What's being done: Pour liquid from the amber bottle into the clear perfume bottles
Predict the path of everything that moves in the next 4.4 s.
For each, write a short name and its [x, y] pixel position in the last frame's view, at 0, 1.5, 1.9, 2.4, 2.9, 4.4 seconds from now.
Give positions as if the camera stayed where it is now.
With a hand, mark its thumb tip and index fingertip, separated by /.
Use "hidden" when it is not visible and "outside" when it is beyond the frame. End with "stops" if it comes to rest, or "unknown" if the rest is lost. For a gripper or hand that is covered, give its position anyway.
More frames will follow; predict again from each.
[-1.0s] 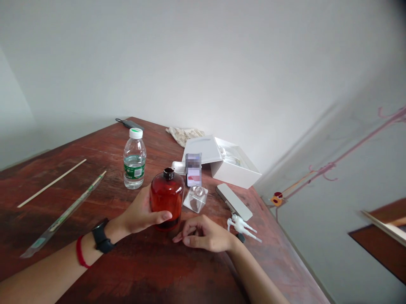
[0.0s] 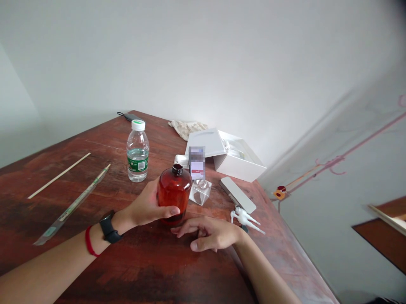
amber bottle: [174, 193] [188, 222] [187, 223] [187, 227] stops
clear square perfume bottle: [200, 192] [200, 192] [200, 192] [200, 192] [200, 192] [208, 188]
left hand: [183, 211]/[184, 185] [191, 262]/[200, 214] [189, 271]/[200, 209] [175, 213]/[187, 185] [174, 190]/[166, 166] [180, 192]/[174, 175]
right hand: [190, 255]/[176, 240] [192, 203]/[195, 206] [191, 203]/[192, 203] [193, 201]/[190, 207] [192, 202]/[185, 193] [188, 208]/[196, 183]

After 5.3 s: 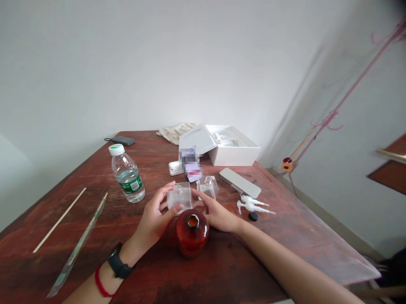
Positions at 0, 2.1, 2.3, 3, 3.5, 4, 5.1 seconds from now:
clear square perfume bottle: [180, 197] [184, 200] [187, 197] [191, 189] [190, 192] [192, 190] [222, 178]
right hand: [190, 220]/[186, 192] [190, 220]/[192, 194] [192, 219]/[192, 195] [197, 221]/[193, 194] [195, 220]/[192, 194] [197, 218]/[194, 192] [228, 188]/[225, 172]

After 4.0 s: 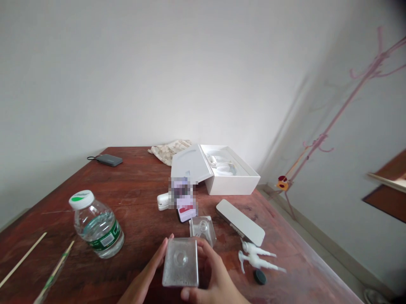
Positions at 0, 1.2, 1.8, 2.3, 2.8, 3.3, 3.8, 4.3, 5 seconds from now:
amber bottle: hidden outside [155, 275] [159, 275] [160, 268] [160, 269] [160, 282] [162, 283] [164, 285]
clear square perfume bottle: [181, 263] [222, 229] [219, 231] [215, 234] [212, 237] [210, 236] [209, 238] [207, 245] [210, 246]
left hand: [168, 248]/[182, 225] outside outside/[164, 252] outside/[165, 249] [172, 294]/[154, 241] [169, 289]/[162, 245] outside/[168, 253] outside/[171, 254] outside/[173, 255]
right hand: outside/[184, 245] [228, 247]/[223, 216] [229, 243]/[216, 216] [227, 238]/[212, 217] [225, 237]/[206, 219] [223, 235]/[207, 222] [223, 238]/[210, 220] [219, 250]/[211, 219] [219, 265]/[213, 215]

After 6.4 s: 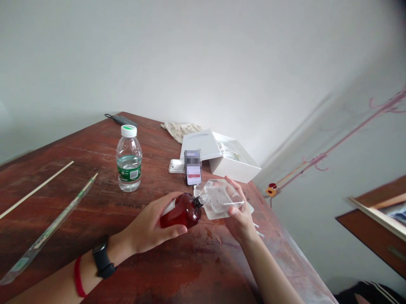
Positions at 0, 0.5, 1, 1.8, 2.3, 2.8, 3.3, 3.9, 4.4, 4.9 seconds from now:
right hand: [230, 209]/[225, 180] [230, 209]/[227, 181] [229, 209]/[230, 185] [229, 210]/[232, 184] stops

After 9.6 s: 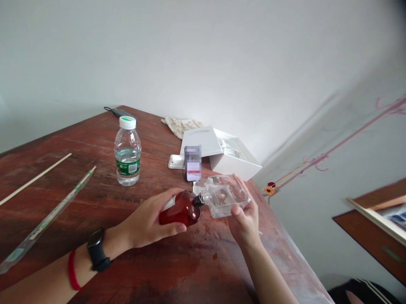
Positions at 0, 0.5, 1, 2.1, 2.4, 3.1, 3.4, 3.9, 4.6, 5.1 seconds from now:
clear square perfume bottle: [228, 197] [228, 195] [227, 194] [227, 195] [227, 195] [227, 195] [227, 195] [226, 195] [221, 190] [221, 188]
right hand: [233, 206]/[232, 177] [229, 206]/[233, 174] [229, 206]/[231, 176] [229, 205]/[231, 176] [230, 205]/[235, 175] [230, 204]/[230, 176] [230, 203]/[230, 176] [229, 203]/[232, 174] [225, 199]/[227, 172] [226, 196]/[226, 170]

